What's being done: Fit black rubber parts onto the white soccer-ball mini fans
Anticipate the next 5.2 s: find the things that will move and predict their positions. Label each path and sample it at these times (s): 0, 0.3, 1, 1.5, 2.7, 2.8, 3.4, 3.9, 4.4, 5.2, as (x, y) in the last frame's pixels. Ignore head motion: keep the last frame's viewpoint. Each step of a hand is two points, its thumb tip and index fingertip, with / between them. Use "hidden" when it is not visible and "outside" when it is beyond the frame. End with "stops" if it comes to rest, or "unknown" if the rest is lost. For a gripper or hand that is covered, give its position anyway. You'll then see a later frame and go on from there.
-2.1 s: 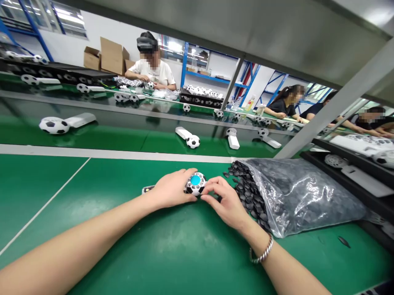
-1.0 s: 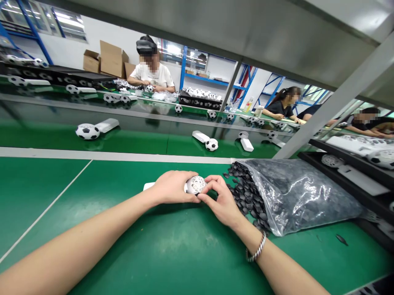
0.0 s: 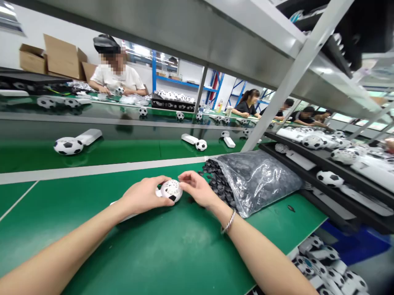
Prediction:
white soccer-ball mini fan: (160, 193) (152, 188) (155, 185) (156, 180) (152, 185) (148, 182) (146, 186) (144, 189) (153, 186) (152, 187)
black rubber pentagon piece: (172, 197) (163, 192) (160, 191) (161, 192) (162, 193) (161, 191) hidden hidden hidden hidden
black rubber pentagon piece: hidden hidden (183, 188) (171, 195) (172, 196) (170, 194) (167, 197) (165, 200) (157, 202) (159, 201)
black rubber pentagon piece: hidden hidden hidden hidden hidden hidden hidden hidden (184, 187) (170, 199)
left hand: (172, 200)/(172, 182) (152, 191)/(166, 176) (155, 193)/(174, 176) (175, 200)/(174, 177) stops
right hand: (181, 185)/(181, 179) (186, 185)/(183, 182) (186, 187)/(184, 187) (173, 196)/(170, 195) (171, 194)/(171, 180) (172, 194)/(172, 181) unknown

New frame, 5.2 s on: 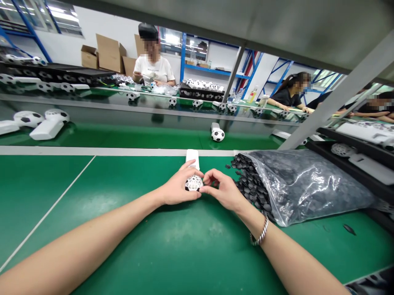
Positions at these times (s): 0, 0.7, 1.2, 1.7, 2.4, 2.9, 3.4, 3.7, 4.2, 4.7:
white soccer-ball mini fan: (193, 175) (168, 180) (183, 181) (195, 178) (197, 178) (142, 120) stops
black rubber pentagon piece: (199, 189) (191, 189) hidden hidden hidden hidden hidden hidden hidden hidden
black rubber pentagon piece: hidden hidden (214, 174) (193, 190) (192, 184) hidden hidden hidden hidden hidden
left hand: (199, 194)/(206, 181) (193, 199)/(201, 176) (192, 196)/(198, 176) (192, 196)/(198, 177) (193, 189)/(196, 175) (137, 131)/(153, 135) (147, 134)/(154, 135) (147, 135)/(154, 136) (172, 150)/(167, 140) (183, 167)/(181, 153)
right hand: (200, 188)/(205, 184) (221, 179)/(219, 177) (217, 176)/(215, 175) (197, 189)/(196, 190) (197, 185)/(198, 185) (200, 192)/(198, 192) (199, 194)/(198, 196) stops

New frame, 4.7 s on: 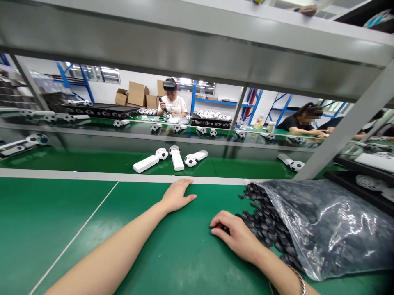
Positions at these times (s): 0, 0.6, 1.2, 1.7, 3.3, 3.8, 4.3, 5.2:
left hand: (196, 196)/(193, 181) (218, 228)/(218, 205) (215, 225)/(216, 207) (210, 215)/(211, 189) (212, 217)/(204, 183) (210, 216)/(206, 189) (210, 215)/(208, 192) (210, 215)/(209, 194)
right hand: (214, 229)/(213, 230) (210, 234)/(213, 201) (203, 251)/(201, 214) (206, 249)/(196, 228) unknown

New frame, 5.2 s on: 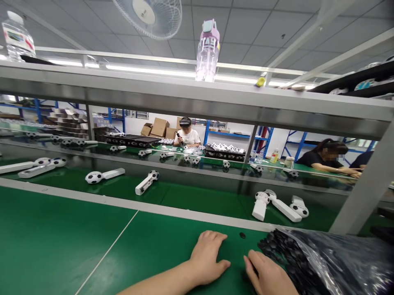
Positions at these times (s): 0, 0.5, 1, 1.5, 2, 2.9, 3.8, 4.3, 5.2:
handful of black rubber pieces: hidden hidden (270, 265) (275, 253) (279, 253) (265, 251) (261, 255) (259, 256) hidden
left hand: (230, 265)/(228, 237) (229, 262)/(228, 237) (229, 260)/(229, 240) (230, 259)/(229, 241) (230, 258)/(229, 242) (229, 260)/(230, 244) (230, 261)/(230, 248) stops
right hand: (245, 260)/(247, 269) (247, 257)/(254, 275) (268, 243)/(270, 257) (268, 244)/(269, 247) (271, 250)/(276, 240) (264, 246)/(264, 247) (257, 251)/(261, 259) (254, 253)/(262, 265) (254, 268)/(249, 254)

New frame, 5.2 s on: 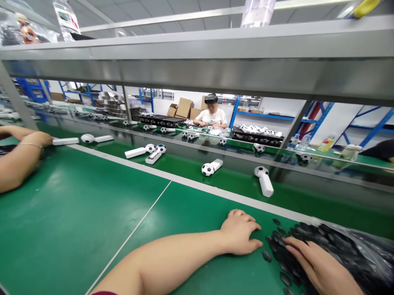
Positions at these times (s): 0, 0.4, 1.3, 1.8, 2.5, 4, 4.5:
white soccer-ball mini fan: (156, 154) (156, 154) (188, 158) (233, 213) (249, 237) (240, 233) (238, 234)
black rubber pentagon piece: hidden hidden hidden hidden hidden (270, 234) (263, 241)
left hand: (268, 251)/(263, 232) (191, 172)/(185, 162) (182, 166)/(177, 158) (210, 213)/(213, 198) (227, 239)/(234, 219) (243, 241)/(253, 219) (241, 241)/(256, 223)
right hand: (290, 255)/(284, 240) (285, 260)/(277, 246) (282, 256)/(268, 249) (289, 255)/(278, 250) (289, 251)/(280, 241) (280, 235)/(272, 233) (269, 246)/(266, 243)

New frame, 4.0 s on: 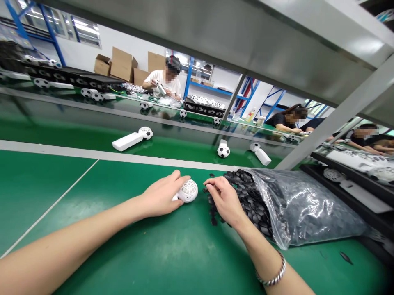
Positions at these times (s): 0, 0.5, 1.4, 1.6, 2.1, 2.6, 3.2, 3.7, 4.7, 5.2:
white soccer-ball mini fan: (177, 193) (176, 195) (176, 192) (177, 200) (169, 195) (159, 196) (166, 193) (170, 192) (176, 192) (176, 188)
black rubber pentagon piece: (205, 186) (199, 193) (188, 198) (191, 204) (184, 196) (181, 196) (181, 195) (181, 198) (178, 203) (178, 197)
black rubber pentagon piece: hidden hidden hidden hidden hidden hidden hidden (205, 187) (191, 206) (190, 201)
left hand: (181, 199)/(191, 179) (180, 200)/(193, 181) (190, 202)/(192, 182) (191, 208)/(196, 183) (177, 197)/(194, 176) outside (190, 200)/(188, 176) (192, 203)/(190, 181) (192, 210)/(195, 190) (190, 208)/(190, 185)
right hand: (209, 185)/(204, 185) (200, 196)/(198, 195) (193, 197)/(200, 195) (209, 181)/(208, 173) (215, 184)/(212, 186) (217, 187)/(215, 186) (209, 191)/(208, 187) (208, 190)/(203, 182) (193, 206)/(196, 198) (201, 194)/(200, 187)

